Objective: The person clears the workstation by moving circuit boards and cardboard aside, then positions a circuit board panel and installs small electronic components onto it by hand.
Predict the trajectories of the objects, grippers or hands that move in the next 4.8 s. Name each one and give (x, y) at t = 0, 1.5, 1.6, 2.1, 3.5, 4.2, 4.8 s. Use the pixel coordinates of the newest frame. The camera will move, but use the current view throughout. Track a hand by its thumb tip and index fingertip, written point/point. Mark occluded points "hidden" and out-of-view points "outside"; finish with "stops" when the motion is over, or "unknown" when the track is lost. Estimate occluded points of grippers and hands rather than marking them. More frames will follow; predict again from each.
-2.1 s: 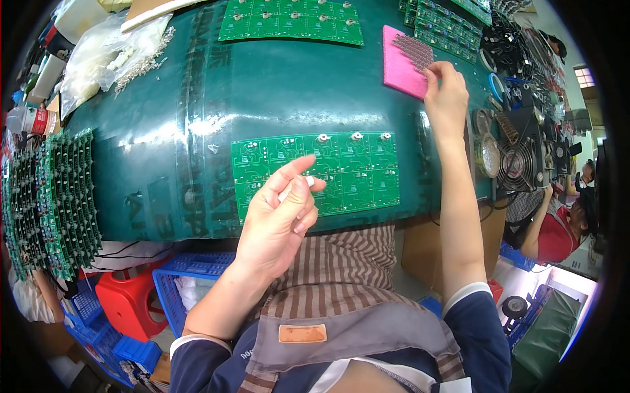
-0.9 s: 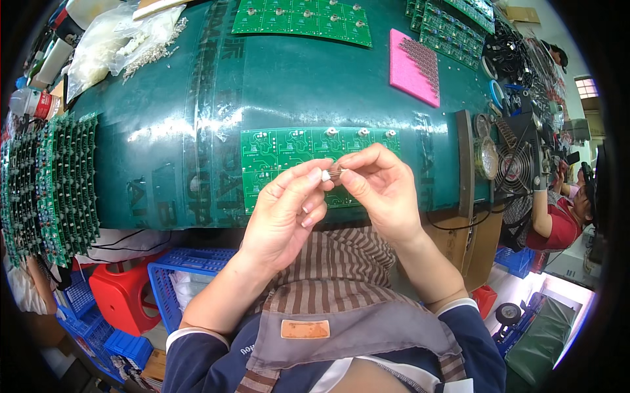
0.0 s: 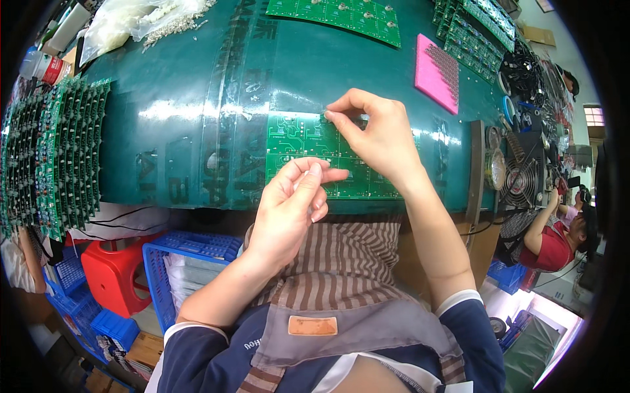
small component with white spacer: hidden (370, 124) (341, 165) (329, 169) (289, 114) stops
left hand: (315, 165)/(327, 163) (323, 168)/(330, 158) (323, 167)/(330, 158) (320, 174)/(321, 159) (289, 170)/(309, 161) (290, 171)/(304, 165) (288, 174)/(298, 162)
right hand: (334, 115)/(336, 111) (387, 111)/(388, 104) (350, 166)/(351, 157) (340, 172)/(341, 165) (300, 115)/(306, 114) (299, 117)/(306, 117) (328, 114)/(333, 107)

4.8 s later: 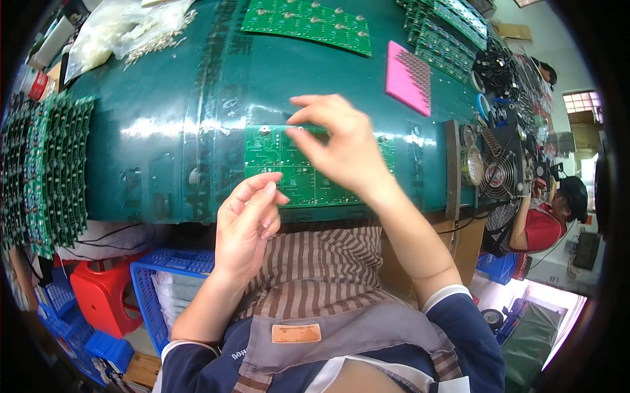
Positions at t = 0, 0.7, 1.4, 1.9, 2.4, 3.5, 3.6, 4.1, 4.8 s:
small component with white spacer: hidden hidden (295, 201) (268, 165) (266, 163) (265, 169) stops
handful of white plastic spacers: hidden hidden (260, 220) hidden hidden (254, 241) (260, 238) (278, 236) (273, 232)
left hand: (268, 185)/(277, 174) (278, 189)/(290, 180) (289, 208)/(289, 183) (262, 215)/(278, 202) (248, 210)/(273, 215) (277, 226)/(284, 215) (283, 226)/(289, 214) (304, 226)/(308, 213) (302, 219)/(303, 203)
right hand: (305, 125)/(309, 119) (413, 85)/(415, 84) (306, 206)/(308, 199) (282, 163)/(282, 158) (282, 161)/(281, 157) (415, 90)/(419, 88) (422, 88)/(428, 87) (424, 86)/(428, 83) (319, 219)/(318, 212)

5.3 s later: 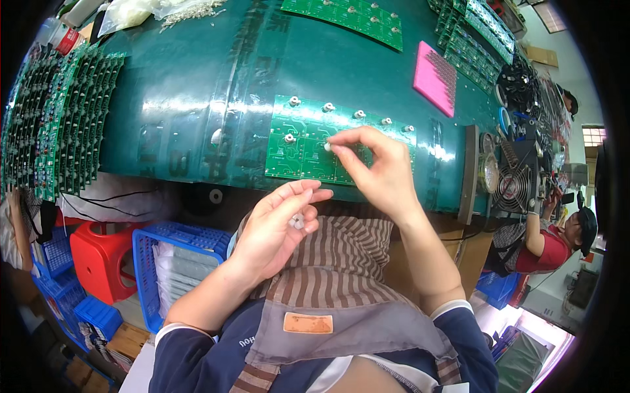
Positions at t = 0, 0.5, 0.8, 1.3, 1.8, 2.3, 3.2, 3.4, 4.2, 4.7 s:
small component with white spacer: hidden hidden hidden hidden hidden (368, 180) (346, 190) (361, 148) stops
handful of white plastic spacers: (296, 221) (291, 219) (288, 218) (289, 212) (291, 207) (301, 199) (302, 208) (314, 224) (309, 222) (305, 221)
left hand: (308, 193)/(316, 183) (292, 191)/(307, 184) (289, 182)/(311, 182) (302, 189)/(314, 178) (314, 195)/(324, 187) (329, 190)/(335, 177) (336, 203)/(339, 184) (327, 202)/(335, 190) (317, 191)/(330, 197) (317, 193)/(332, 194)
right hand: (341, 150)/(339, 143) (341, 141)/(339, 136) (339, 144)/(338, 138) (336, 152)/(341, 147) (449, 91)/(454, 93) (375, 179)/(376, 172) (354, 193)/(356, 188) (370, 151)/(370, 146) (368, 145)/(369, 141) (367, 145)/(367, 140)

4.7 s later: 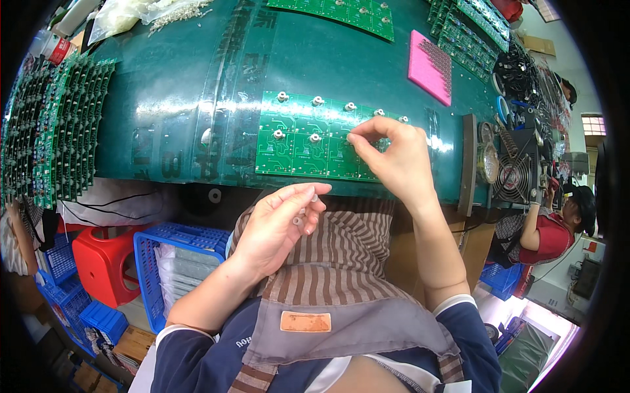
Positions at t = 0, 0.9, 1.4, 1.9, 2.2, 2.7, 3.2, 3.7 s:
small component with white spacer: hidden hidden hidden (362, 189) (350, 193) (350, 193) (379, 143) (378, 145)
handful of white plastic spacers: (298, 218) (297, 211) (297, 207) (307, 201) (305, 206) (308, 209) (312, 226) hidden
left hand: (309, 189)/(325, 189) (312, 196)/(320, 189) (325, 199)/(331, 188) (335, 194)/(341, 182) (337, 199)/(341, 186) (338, 208)/(336, 192) (328, 195)/(342, 195) (324, 195)/(336, 196)
right hand: (359, 138)/(359, 133) (381, 125)/(385, 118) (450, 89)/(454, 88) (367, 192)/(370, 185) unknown

